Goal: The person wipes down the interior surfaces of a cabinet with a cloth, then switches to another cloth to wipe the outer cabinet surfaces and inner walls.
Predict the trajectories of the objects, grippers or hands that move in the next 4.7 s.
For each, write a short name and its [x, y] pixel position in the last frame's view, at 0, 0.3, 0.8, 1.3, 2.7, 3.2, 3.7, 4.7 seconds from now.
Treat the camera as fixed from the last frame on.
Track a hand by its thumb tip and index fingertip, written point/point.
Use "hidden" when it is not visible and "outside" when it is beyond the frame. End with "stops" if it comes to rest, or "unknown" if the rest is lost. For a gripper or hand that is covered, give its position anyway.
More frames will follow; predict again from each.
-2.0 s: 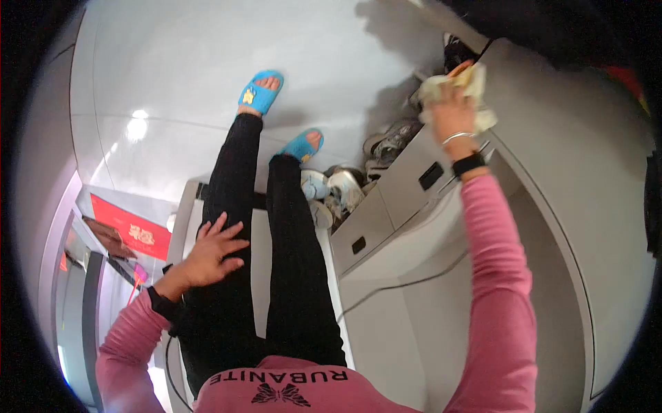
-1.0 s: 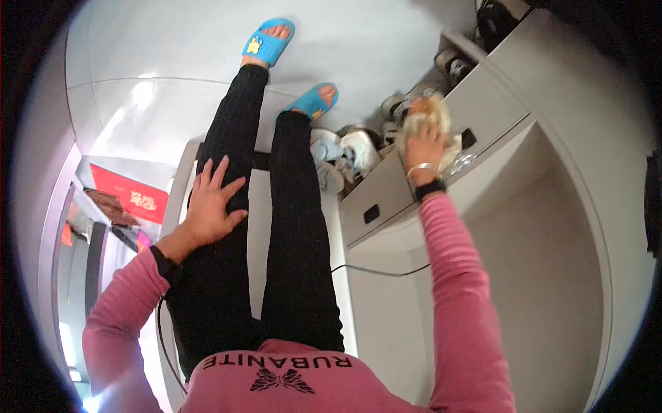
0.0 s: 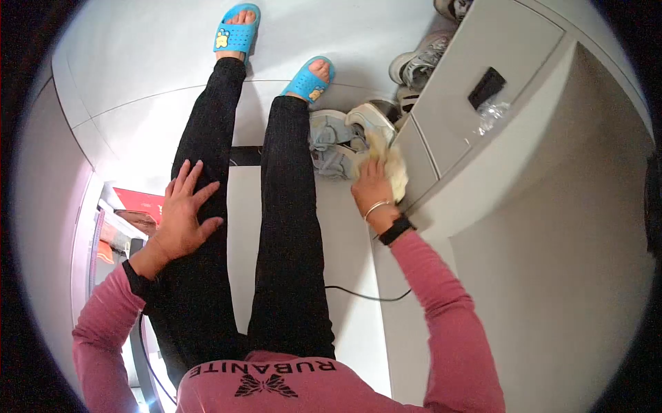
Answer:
pale yellow cloth: [383, 165] [421, 128] [373, 208] [391, 246] hidden hidden hidden hidden
right hand: [360, 186]/[363, 176] [390, 158]/[396, 151] [356, 230]/[358, 223] [399, 266]/[408, 234] unknown

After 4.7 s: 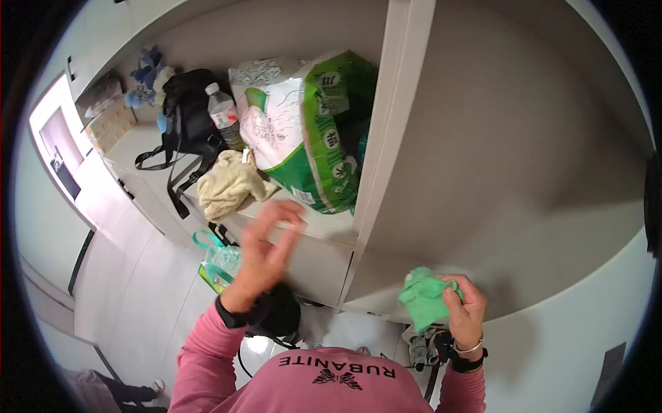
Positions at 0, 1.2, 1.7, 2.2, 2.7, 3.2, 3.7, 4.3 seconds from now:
green cloth: [426, 297] [435, 312] [363, 300] [390, 278] [476, 156] [438, 61] [368, 249] [402, 134]
left hand: [299, 228]/[298, 221] [415, 289]/[421, 277] [397, 277]/[398, 246] [434, 337]/[470, 321] [285, 213]/[281, 211] [282, 192]/[276, 198] stops
right hand: [447, 285]/[443, 278] [482, 267]/[481, 257] [420, 288]/[412, 295] [405, 286]/[391, 281] [445, 144]/[468, 96] [377, 52]/[401, 25] [369, 236]/[355, 237] [363, 122]/[378, 97]

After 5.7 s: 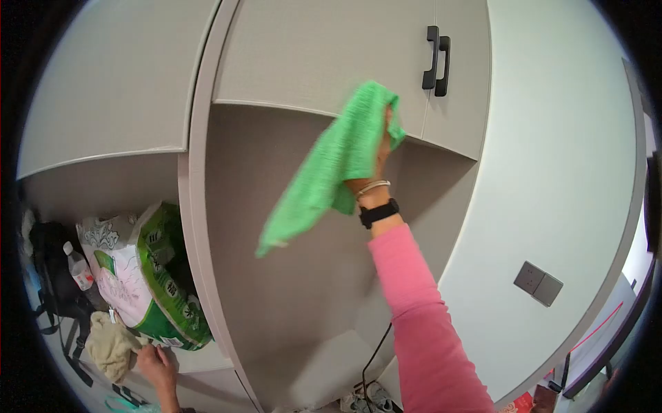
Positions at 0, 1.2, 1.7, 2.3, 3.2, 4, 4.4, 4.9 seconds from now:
green cloth: [339, 160] [453, 91] [456, 73] [489, 75] [453, 178] outside outside [372, 66]
left hand: [156, 345]/[155, 352] [198, 307]/[176, 297] [197, 339]/[182, 331] [201, 336]/[177, 330] [259, 289]/[244, 273] [223, 309]/[190, 287] [213, 304]/[177, 284] [221, 311]/[187, 281]
right hand: [343, 128]/[373, 102] [445, 98]/[445, 82] [455, 51]/[455, 37] [478, 66]/[479, 59] [455, 166]/[444, 161] outside outside [364, 49]/[368, 28]

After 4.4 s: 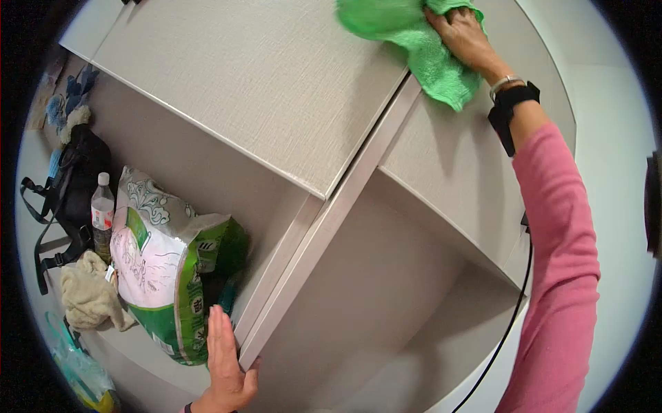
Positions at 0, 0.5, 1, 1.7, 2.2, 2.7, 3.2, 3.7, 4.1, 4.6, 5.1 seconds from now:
green cloth: [419, 43] [488, 189] [468, 294] [425, 336] [408, 258] [376, 309] [345, 229] [314, 232] [315, 208] [230, 366] [279, 221]
left hand: [250, 352]/[225, 317] [249, 358]/[232, 316] [255, 353]/[232, 318] [240, 353]/[213, 322] [251, 346]/[227, 326] [251, 347]/[227, 329] [246, 348]/[226, 333] [251, 352]/[232, 331] [254, 354]/[225, 329] [257, 366]/[231, 336] [249, 356]/[231, 337]
right hand: [432, 24]/[438, 10] [489, 170]/[498, 150] [476, 275]/[485, 267] [410, 321]/[422, 314] [373, 252]/[390, 244] [370, 306]/[369, 303] [339, 222]/[356, 218] [306, 219]/[326, 210] [304, 187]/[328, 173] [221, 386]/[222, 364] [271, 218]/[286, 203]

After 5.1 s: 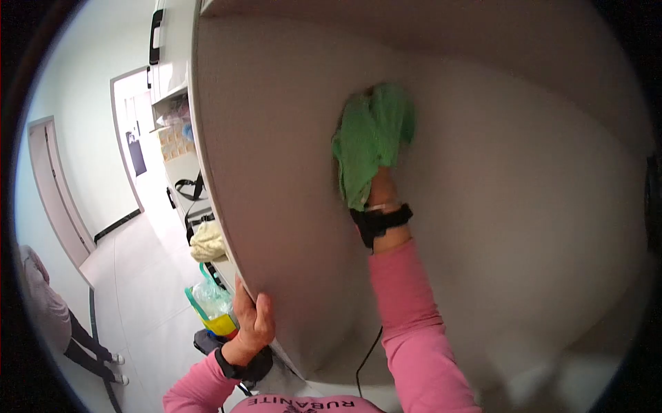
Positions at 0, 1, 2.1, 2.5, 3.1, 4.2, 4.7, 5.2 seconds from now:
green cloth: [371, 139] [340, 89] [632, 220] [429, 91] hidden [506, 89] [604, 197] [543, 137]
left hand: [262, 290]/[256, 265] [266, 290]/[244, 259] [272, 290]/[246, 262] [271, 292]/[249, 266] [262, 280]/[241, 256] [261, 285]/[243, 265] stops
right hand: [356, 137]/[376, 115] [299, 73]/[304, 52] [572, 73]/[588, 69] outside unknown

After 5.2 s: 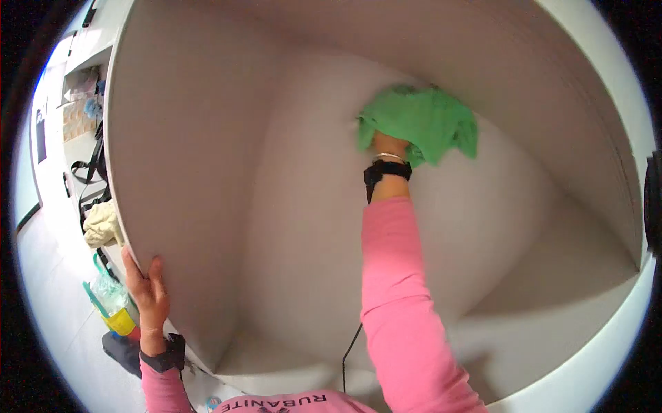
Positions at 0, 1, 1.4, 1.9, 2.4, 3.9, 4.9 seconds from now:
green cloth: [418, 122] [284, 236] [394, 228] [377, 212] [521, 187] [475, 316] [577, 304]
left hand: [151, 258]/[130, 237] [154, 259]/[133, 234] [146, 260]/[129, 240] [146, 258]/[136, 240] [147, 256]/[133, 238] [151, 255]/[147, 239] [152, 249]/[156, 235]
right hand: [378, 108]/[393, 101] [271, 243]/[268, 228] [410, 238]/[422, 221] [382, 208]/[393, 192] [501, 178]/[514, 169] [464, 307]/[475, 302] [582, 293]/[604, 269]

